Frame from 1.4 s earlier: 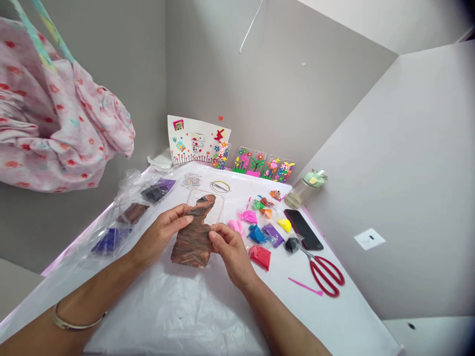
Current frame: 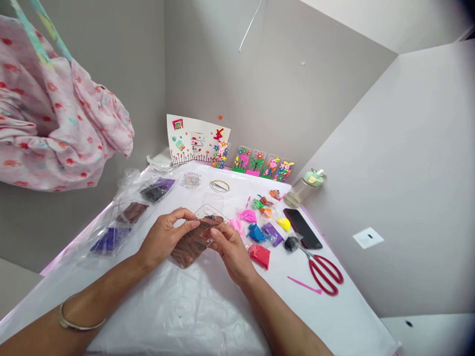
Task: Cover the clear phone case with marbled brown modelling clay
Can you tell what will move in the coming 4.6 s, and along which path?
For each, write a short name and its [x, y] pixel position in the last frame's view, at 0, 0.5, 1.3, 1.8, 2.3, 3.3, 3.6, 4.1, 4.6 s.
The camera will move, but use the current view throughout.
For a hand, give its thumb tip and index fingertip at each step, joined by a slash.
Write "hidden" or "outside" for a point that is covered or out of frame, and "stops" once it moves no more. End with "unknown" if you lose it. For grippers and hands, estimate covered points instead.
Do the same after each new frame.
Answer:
clear phone case with marbled brown clay: [196, 237] [192, 241] [191, 241] [190, 245] [189, 244] [192, 242] [190, 243] [190, 245] [195, 241]
left hand: [200, 221]/[197, 227] [203, 223]/[197, 226] [198, 216]/[200, 223] [199, 221]/[197, 230] [198, 216]/[203, 226] [200, 220]/[199, 226] [195, 213]/[197, 227] [192, 213]/[192, 227] [201, 221]/[193, 230]
right hand: [213, 229]/[204, 226] [209, 233]/[201, 234] [209, 233]/[201, 234] [206, 235]/[197, 236] [206, 234]/[199, 238] [210, 231]/[202, 229] [211, 231]/[202, 228] [209, 232]/[202, 236] [212, 229]/[205, 228]

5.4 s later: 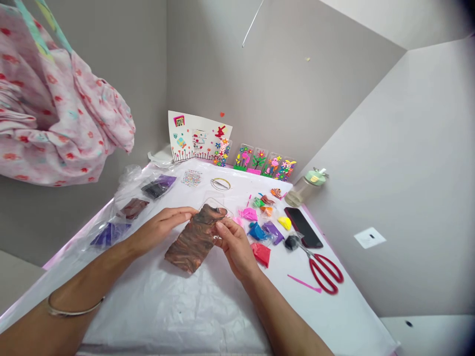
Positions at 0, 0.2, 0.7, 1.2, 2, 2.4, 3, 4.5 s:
clear phone case with marbled brown clay: [196, 237] [196, 238] [200, 235] [200, 234] [194, 241] [196, 240] [195, 242] [189, 246]
left hand: [193, 214]/[205, 218] [193, 210]/[206, 216] [203, 217]/[199, 225] [198, 213]/[203, 222] [200, 215]/[198, 223] [201, 218]/[198, 225] [196, 216]/[195, 225] [189, 206]/[198, 222]

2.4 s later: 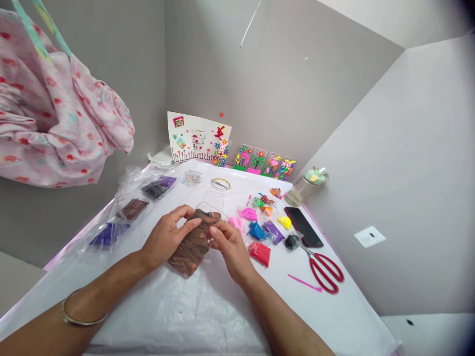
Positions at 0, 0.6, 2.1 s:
left hand: [200, 218]/[197, 225] [196, 217]/[194, 225] [188, 206]/[197, 222]

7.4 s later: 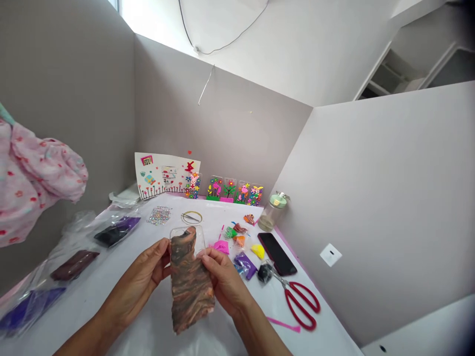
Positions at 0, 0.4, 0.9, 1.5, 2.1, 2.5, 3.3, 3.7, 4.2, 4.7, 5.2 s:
clear phone case with marbled brown clay: [191, 279] [193, 280] [188, 284] [185, 293] [189, 296] [186, 244] [194, 251] [191, 256] [191, 254] [190, 255] [187, 258]
left hand: [172, 239]/[186, 239] [173, 243]/[179, 252] [183, 257]/[180, 239] [189, 263]/[187, 248] [185, 284]/[193, 258] [165, 240]/[162, 229] [185, 265]/[178, 239] [183, 268]/[175, 267] [180, 261]/[180, 252] [184, 260]/[181, 246] [180, 260]/[182, 240]
right hand: [203, 257]/[199, 260] [201, 259]/[199, 261] [194, 266]/[194, 265] [186, 278]/[188, 263] [184, 290]/[182, 265] [223, 245]/[212, 237] [196, 264]/[188, 271] [190, 272]/[188, 276] [192, 268]/[190, 275] [190, 270]/[187, 277] [187, 273]/[182, 279]

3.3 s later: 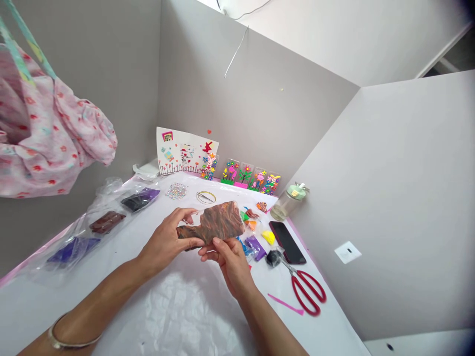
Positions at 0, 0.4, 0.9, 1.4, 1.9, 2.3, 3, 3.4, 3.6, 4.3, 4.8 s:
clear phone case with marbled brown clay: [212, 225] [209, 229] [209, 227] [208, 228] [205, 231] [205, 230] [202, 232] [202, 231] [202, 232] [206, 228] [206, 229]
left hand: [202, 237]/[197, 213] [201, 239]/[193, 237] [199, 232]/[198, 224] [203, 232]/[200, 219] [199, 231]/[201, 214] [196, 224]/[200, 215] [199, 230]/[200, 218] [194, 229]/[200, 217] [192, 227]/[201, 215] [198, 229]/[197, 212] [196, 225]/[198, 211]
right hand: [214, 237]/[205, 242] [208, 243]/[205, 247] [209, 240]/[207, 246] [208, 241]/[204, 247] [205, 243]/[199, 248] [206, 242]/[204, 248] [199, 247]/[197, 251] [202, 245]/[200, 250] [202, 246]/[202, 248] [207, 242]/[205, 244] [207, 242]/[206, 245]

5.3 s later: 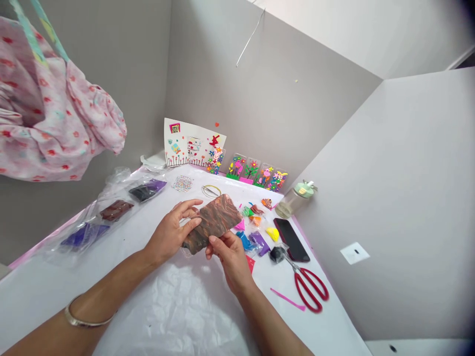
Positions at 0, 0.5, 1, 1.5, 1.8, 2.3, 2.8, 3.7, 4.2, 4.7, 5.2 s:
clear phone case with marbled brown clay: [211, 222] [210, 224] [208, 227] [207, 225] [208, 225] [207, 226] [206, 227] [207, 226] [202, 229] [209, 223] [209, 223]
left hand: [201, 217]/[203, 203] [208, 222]/[204, 208] [206, 223]/[203, 225] [203, 218]/[203, 226] [201, 217]/[201, 228] [206, 218]/[200, 226] [200, 212]/[198, 223] [198, 208]/[199, 225] [203, 217]/[201, 226] [209, 227]/[205, 214] [203, 218]/[207, 210]

